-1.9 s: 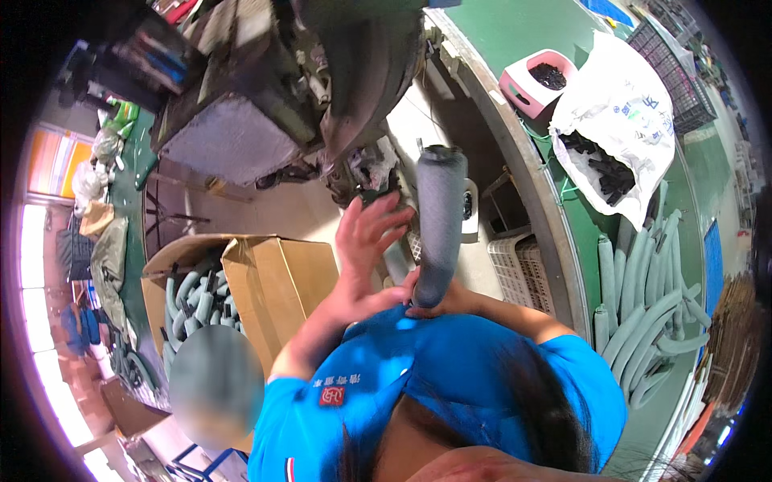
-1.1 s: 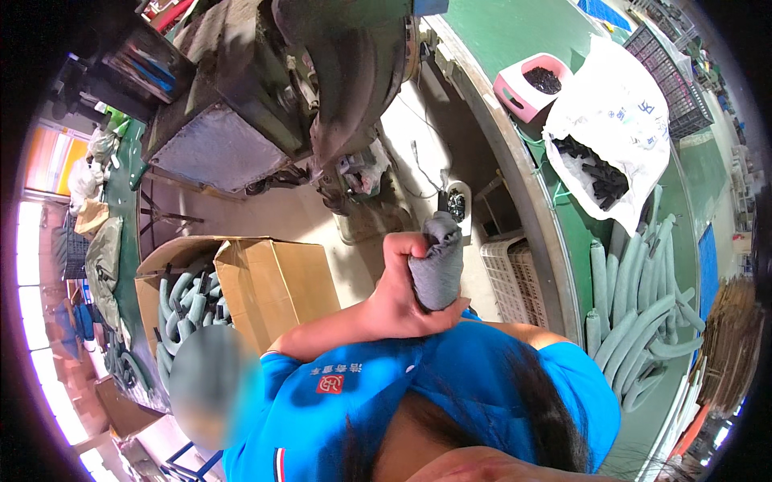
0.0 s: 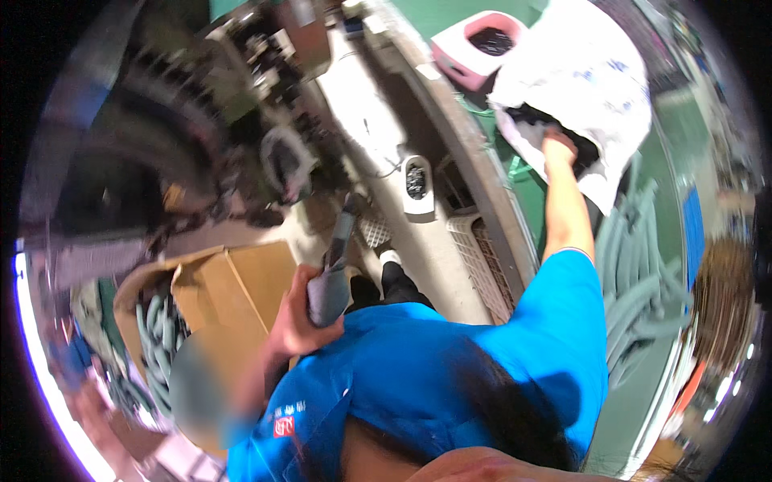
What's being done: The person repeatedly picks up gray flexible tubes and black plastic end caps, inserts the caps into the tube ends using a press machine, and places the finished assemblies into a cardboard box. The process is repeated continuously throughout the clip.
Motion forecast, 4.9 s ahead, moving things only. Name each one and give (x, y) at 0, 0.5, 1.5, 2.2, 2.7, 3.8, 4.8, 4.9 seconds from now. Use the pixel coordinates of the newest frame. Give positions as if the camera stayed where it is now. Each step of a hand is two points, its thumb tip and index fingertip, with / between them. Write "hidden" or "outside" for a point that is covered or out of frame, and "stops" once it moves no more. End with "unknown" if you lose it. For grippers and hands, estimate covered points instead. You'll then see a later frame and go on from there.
gray foam-covered curved tube: (329, 287) (340, 305) (305, 326) (299, 330) (300, 340) (309, 337) (290, 324) (281, 314)
black plastic end cap: hidden (417, 215) (359, 272) (346, 325) (341, 333) (343, 289) (311, 287) (309, 272)
left hand: (340, 318)/(323, 279) (354, 343)/(342, 301) (350, 378)/(334, 339) (333, 366)/(308, 321) (329, 371)/(299, 315) (347, 374)/(334, 321) (308, 343)/(286, 301) (291, 321)/(274, 301)
right hand: (550, 137)/(552, 140) (436, 182)/(419, 197) (368, 235)/(355, 258) (329, 348)/(304, 305) (330, 361)/(313, 335) (360, 198)/(345, 222) (297, 246)/(317, 265) (299, 234)/(315, 256)

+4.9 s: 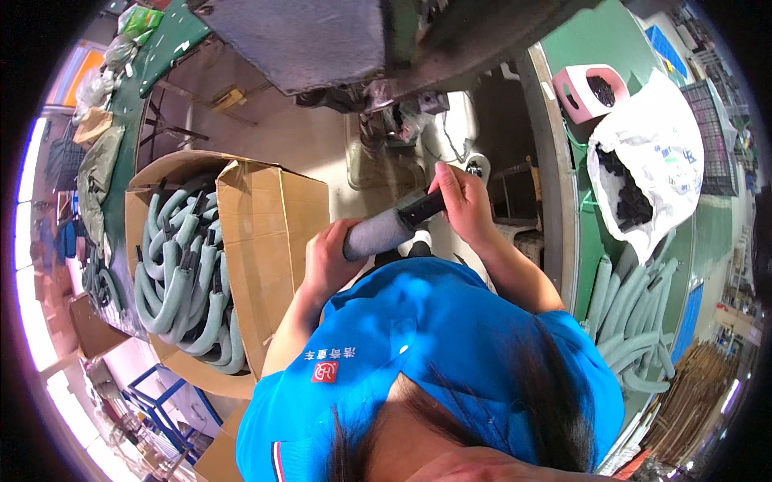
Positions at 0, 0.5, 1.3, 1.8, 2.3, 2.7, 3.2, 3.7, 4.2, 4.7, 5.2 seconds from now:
gray foam-covered curved tube: (368, 239) (318, 153) (305, 157) (312, 150) (243, 198) (126, 304) (179, 242) hidden hidden hidden hidden
black plastic end cap: (425, 207) (390, 126) (396, 109) (399, 113) (335, 188) (155, 204) hidden hidden hidden hidden hidden
gray foam-covered curved tube: (626, 354) (626, 354) (626, 354) (626, 354) (626, 354) (626, 354) (626, 354) (626, 354) (626, 354) (626, 354) (618, 372)
black plastic end cap: hidden hidden hidden hidden hidden hidden hidden hidden (581, 208) (530, 298) (601, 363)
left hand: (366, 251)/(360, 224) (321, 152)/(316, 134) (323, 144)/(323, 120) (328, 145)/(329, 114) (241, 193)/(238, 178) (141, 282)/(134, 264) (218, 213)/(211, 201) (328, 262)/(331, 238) (441, 264)/(445, 236) (531, 310)/(549, 285) (531, 301)/(546, 270)
right hand: (436, 168)/(433, 196) (394, 104)/(394, 90) (409, 89)/(410, 118) (413, 95)/(418, 121) (349, 166)/(363, 185) (339, 170)/(353, 188) (547, 205)/(553, 205) (610, 206)/(612, 207) (593, 228)/(592, 228) (515, 307)/(521, 288) (596, 360)/(602, 366)

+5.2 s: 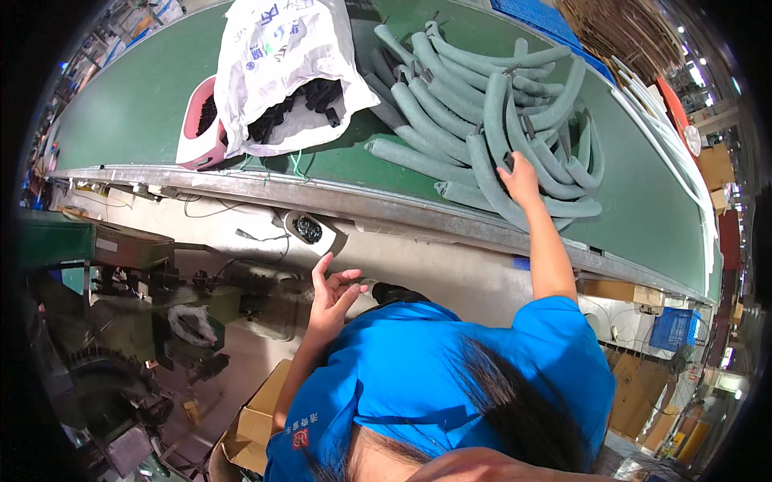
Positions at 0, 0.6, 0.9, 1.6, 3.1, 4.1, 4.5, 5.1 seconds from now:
gray foam-covered curved tube: (509, 159) (279, 323) (253, 400) (273, 438) (262, 443) (245, 427) (218, 420) (229, 425)
black plastic end cap: (508, 161) (361, 277) (301, 299) (281, 400) (224, 392) (208, 367) (192, 362) (193, 352)
left hand: (355, 290)/(333, 257) (284, 345)/(244, 306) (282, 428)/(245, 413) (304, 443)/(288, 430) (268, 439)/(251, 432) (249, 420)/(232, 415) (221, 413)/(206, 407) (217, 405)/(203, 399)
right hand: (503, 167)/(513, 160) (346, 299)/(348, 273) (293, 286)/(297, 305) (276, 402)/(272, 398) (184, 348)/(189, 352) (174, 341)/(174, 335) (159, 332)/(159, 326) (167, 315)/(170, 311)

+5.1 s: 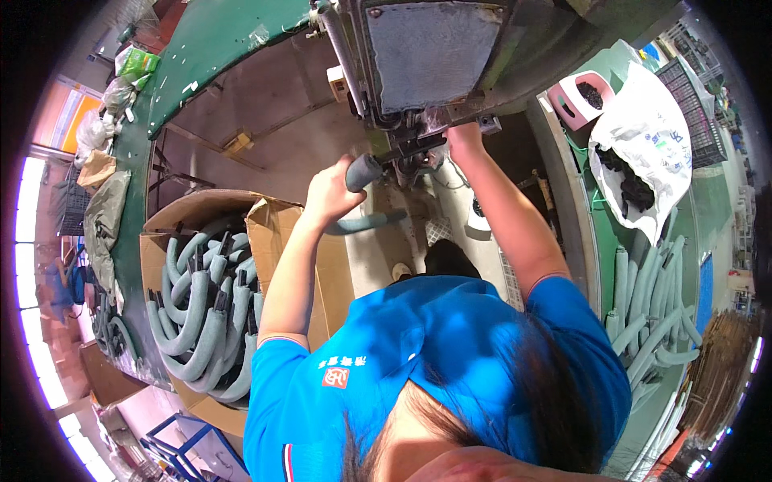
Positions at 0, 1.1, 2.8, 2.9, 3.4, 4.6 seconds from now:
gray foam-covered curved tube: (335, 211) (323, 235) (444, 295) (462, 272) (520, 254) (507, 290)
black plastic end cap: (420, 145) (408, 187) (467, 285) (366, 249) (470, 176) hidden
left hand: (360, 189)/(355, 167) (337, 224)/(336, 199) (445, 293)/(441, 271) (401, 262)/(386, 245) (467, 211)/(443, 182) (544, 273)/(545, 254)
right hand: (443, 103)/(446, 105) (418, 139)/(418, 141) (498, 233)/(481, 227) (541, 204)/(541, 193) (504, 284)/(503, 271) (487, 307)/(481, 275)

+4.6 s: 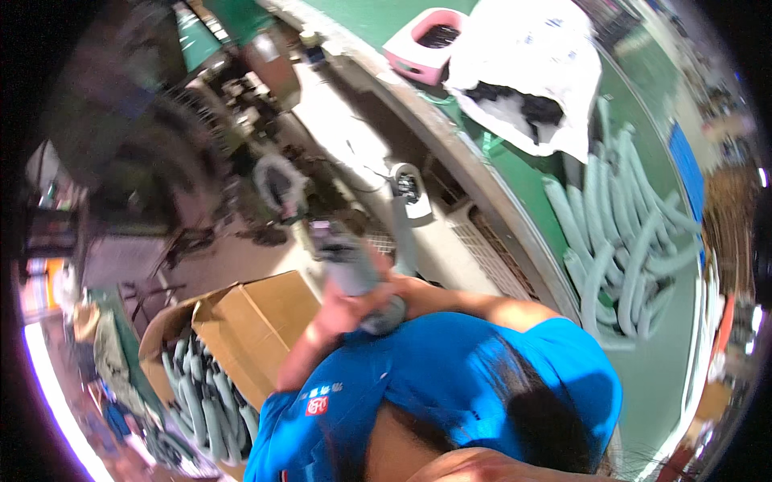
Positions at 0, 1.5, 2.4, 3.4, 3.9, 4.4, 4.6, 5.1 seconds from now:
gray foam-covered curved tube: (381, 311) (321, 362) (280, 376) (280, 378) (286, 380) (295, 374) (286, 360) (252, 312)
black plastic end cap: hidden (311, 267) (251, 292) (238, 291) (247, 292) (265, 292) hidden hidden
black plastic end cap: hidden (369, 206) (304, 252) (301, 262) (316, 269) (330, 272) (299, 254) (256, 214)
left hand: (391, 290)/(382, 271) (353, 342)/(360, 283) (312, 357)/(315, 309) (311, 364)/(317, 315) (324, 366)/(334, 321) (329, 358)/(338, 311) (300, 324)/(310, 281) (258, 272)/(251, 229)
right hand: (387, 325)/(370, 297) (376, 229)/(344, 213) (301, 226)/(265, 233) (287, 234)/(278, 235) (293, 225)/(286, 232) (327, 259)/(306, 259) (306, 247)/(292, 249) (238, 200)/(235, 184)

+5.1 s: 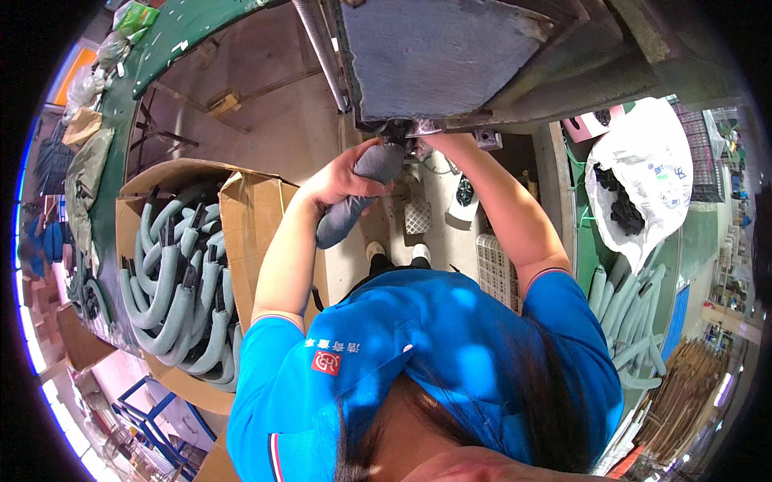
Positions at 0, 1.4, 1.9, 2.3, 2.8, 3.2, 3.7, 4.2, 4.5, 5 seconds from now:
gray foam-covered curved tube: (335, 227) (321, 230) (313, 228) (332, 272) (283, 289) (134, 352) (145, 309) hidden hidden hidden
black plastic end cap: hidden hidden hidden (374, 235) (382, 249) (87, 245) hidden hidden hidden hidden
black plastic end cap: (407, 135) (400, 138) (405, 129) (397, 262) (337, 233) (135, 270) hidden hidden hidden hidden
gray foam-covered curved tube: hidden (582, 383) (582, 383) (582, 383) (582, 383) (573, 381) (567, 379) (563, 378) (571, 373) (580, 316)
left hand: (382, 193)/(387, 143) (366, 198)/(386, 166) (361, 181)/(389, 150) (351, 305)/(363, 275) (304, 305)/(302, 281) (169, 332)/(133, 297) (178, 269)/(149, 252) (340, 251)/(347, 226) (439, 259)/(451, 241) (520, 286)/(525, 264)
right hand: (403, 108)/(404, 91) (406, 99)/(408, 106) (417, 87)/(416, 98) (395, 249)/(420, 252) (487, 226)/(479, 238) (481, 240)/(478, 254) (510, 267)/(510, 275) (581, 348)/(594, 355) (582, 355)/(587, 346) (577, 265)/(578, 257)

